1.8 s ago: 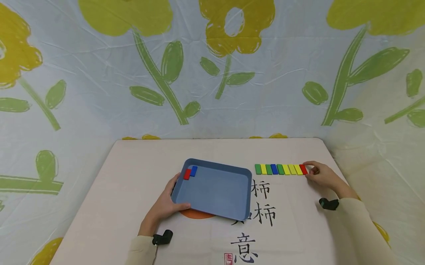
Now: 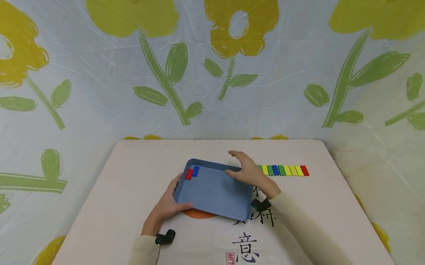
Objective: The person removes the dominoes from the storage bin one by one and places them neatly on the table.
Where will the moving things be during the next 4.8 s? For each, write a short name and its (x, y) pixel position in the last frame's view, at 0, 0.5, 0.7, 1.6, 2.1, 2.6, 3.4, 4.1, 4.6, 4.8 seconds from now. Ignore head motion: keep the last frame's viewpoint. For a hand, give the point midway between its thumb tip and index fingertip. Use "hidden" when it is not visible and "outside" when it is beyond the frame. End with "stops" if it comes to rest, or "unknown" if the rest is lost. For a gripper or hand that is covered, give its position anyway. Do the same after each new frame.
blue domino: (196, 171) (196, 171) (196, 171) (195, 173) (195, 174) (196, 174) (196, 174) (203, 173) (211, 175) (211, 176)
right hand: (227, 162) (201, 175) (199, 175) (195, 174) (195, 175) (195, 176) (196, 176) (203, 175) (210, 178) (212, 179)

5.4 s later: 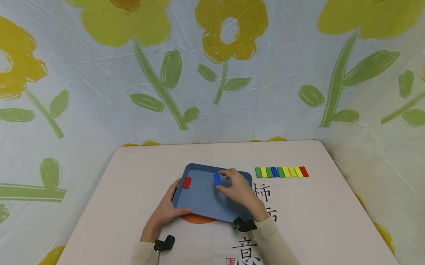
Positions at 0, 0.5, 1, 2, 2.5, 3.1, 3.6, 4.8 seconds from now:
blue domino: (217, 179) (229, 173) (241, 171) (274, 172) (287, 174) (302, 176) (309, 173) (309, 171)
right hand: (217, 181) (229, 175) (242, 172) (276, 172) (289, 175) (303, 177) (311, 175) (312, 173)

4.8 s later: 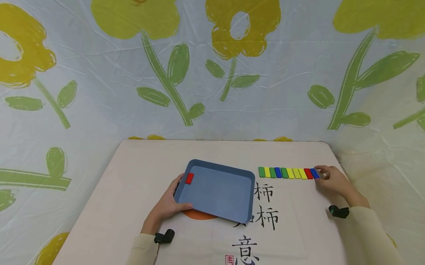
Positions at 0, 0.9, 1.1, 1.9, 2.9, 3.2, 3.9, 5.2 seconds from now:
right hand: (318, 176) (311, 165) (299, 159) (226, 162) (194, 181) (193, 181) (192, 181) (191, 185)

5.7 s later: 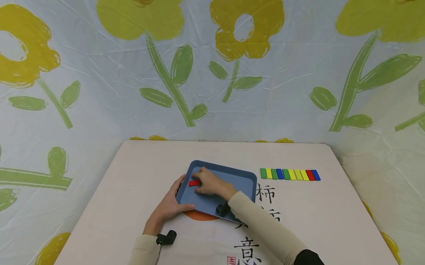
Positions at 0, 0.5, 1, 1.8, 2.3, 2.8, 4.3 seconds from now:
red domino: (194, 183) (194, 184) (195, 183) (210, 172) (228, 165) (247, 162) (292, 166)
right hand: (193, 185) (193, 186) (194, 186) (209, 175) (227, 168) (246, 165) (292, 168)

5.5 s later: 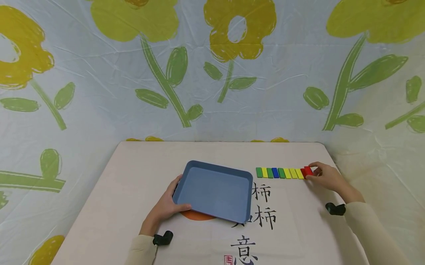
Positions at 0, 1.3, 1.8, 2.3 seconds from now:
right hand: (310, 174) (321, 176) (320, 176) unknown

